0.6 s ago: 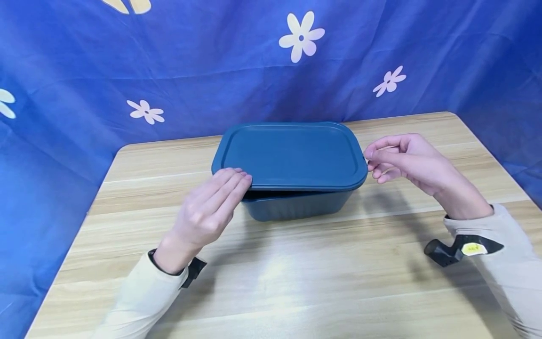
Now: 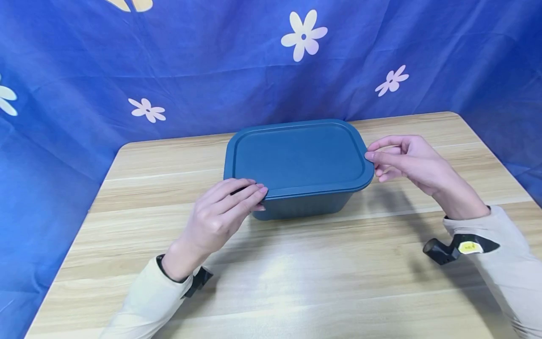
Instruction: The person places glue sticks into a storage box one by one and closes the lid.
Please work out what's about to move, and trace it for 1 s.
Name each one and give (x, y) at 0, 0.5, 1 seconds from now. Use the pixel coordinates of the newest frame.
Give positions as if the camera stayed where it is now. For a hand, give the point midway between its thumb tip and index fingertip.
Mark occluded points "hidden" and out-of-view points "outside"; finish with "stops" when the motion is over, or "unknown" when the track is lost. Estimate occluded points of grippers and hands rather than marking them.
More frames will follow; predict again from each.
left hand: (251, 197) (239, 183) unknown

